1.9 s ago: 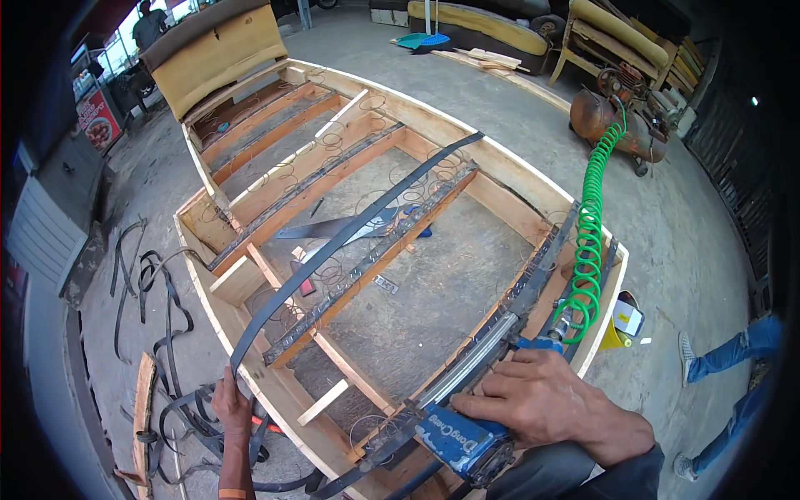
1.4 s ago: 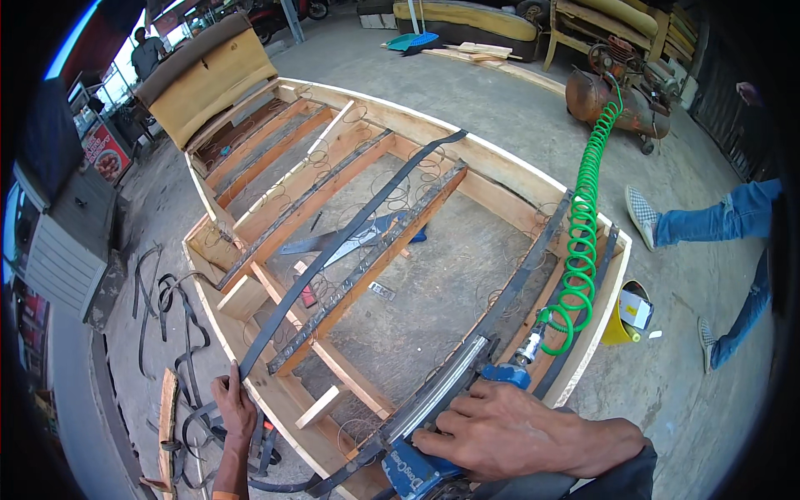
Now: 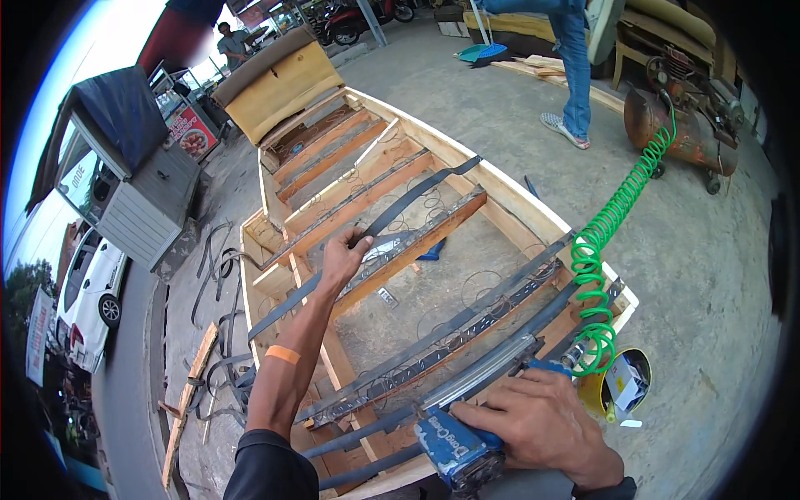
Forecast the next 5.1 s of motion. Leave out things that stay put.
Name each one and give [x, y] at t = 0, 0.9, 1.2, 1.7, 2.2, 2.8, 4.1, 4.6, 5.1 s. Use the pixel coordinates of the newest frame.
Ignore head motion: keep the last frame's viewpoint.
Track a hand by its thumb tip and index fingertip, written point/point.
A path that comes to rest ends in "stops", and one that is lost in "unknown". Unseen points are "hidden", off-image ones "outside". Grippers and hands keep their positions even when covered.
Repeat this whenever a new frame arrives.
blue pneumatic staple gun: [465, 437] [586, 305] [579, 304] [579, 319] [569, 322] [568, 325] [594, 287] stops
long black rubber strap: [359, 237] [398, 201] [288, 318] [324, 304] [355, 189] [453, 227] [418, 15] [189, 173] [369, 169]
left hand: [370, 242]/[366, 236] [474, 167]/[462, 178] [472, 161]/[459, 174] [474, 178]/[472, 191] [461, 186]/[449, 195] [458, 179]/[439, 189] outside [126, 171]/[128, 171] [227, 186]/[226, 221]
right hand: [493, 435]/[465, 407] [578, 319]/[596, 300] [582, 320]/[600, 296] [585, 331]/[601, 306] [566, 343]/[584, 309] [564, 358]/[581, 318] outside [263, 107]/[286, 135] [206, 169]/[240, 184]

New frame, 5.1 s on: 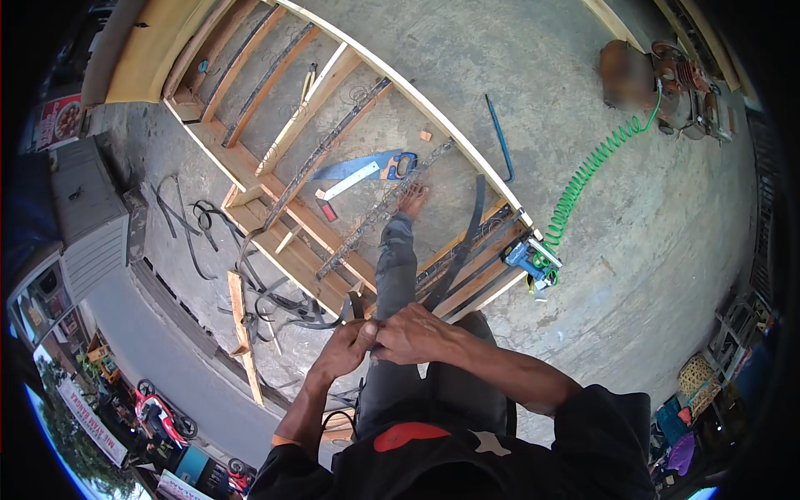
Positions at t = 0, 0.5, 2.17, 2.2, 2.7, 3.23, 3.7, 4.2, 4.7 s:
blue pneumatic staple gun: [528, 260] [528, 260] [493, 157] [489, 154] [483, 143] [480, 150] stops
long black rubber strap: [438, 294] [361, 331] [380, 206] [380, 205] [388, 210] [385, 209] [441, 158] [371, 212] [368, 211]
left hand: [354, 323]/[349, 322] [294, 318]/[286, 315] [453, 144]/[450, 150] [453, 144]/[450, 150] [453, 145]/[453, 151] [453, 145]/[451, 149] [435, 160]/[436, 164] stops
right hand: [383, 354]/[388, 337] [441, 312]/[435, 301] [502, 171]/[501, 151] [497, 165]/[495, 145] [485, 155]/[491, 150] [485, 163]/[487, 145] stops

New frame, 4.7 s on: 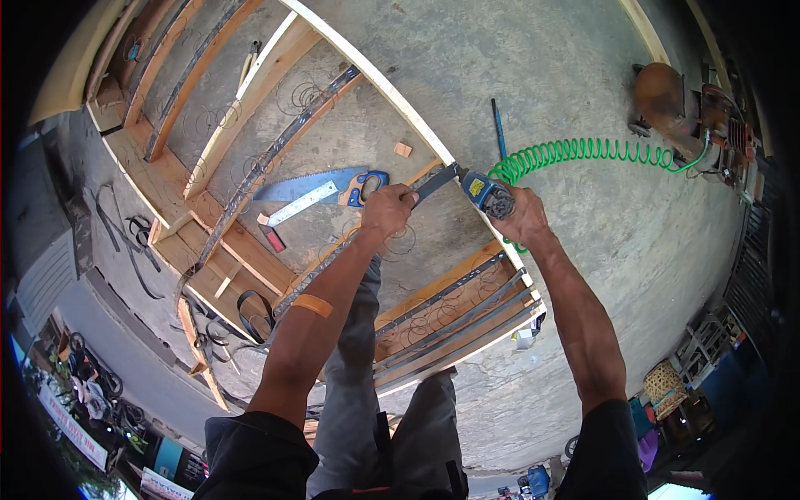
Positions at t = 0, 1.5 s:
blue pneumatic staple gun: [486, 195] [500, 306]
long black rubber strap: [319, 266] [363, 224]
left hand: [416, 196]/[413, 198] [338, 247]/[328, 233]
right hand: [491, 214]/[493, 184] [496, 325]/[505, 299]

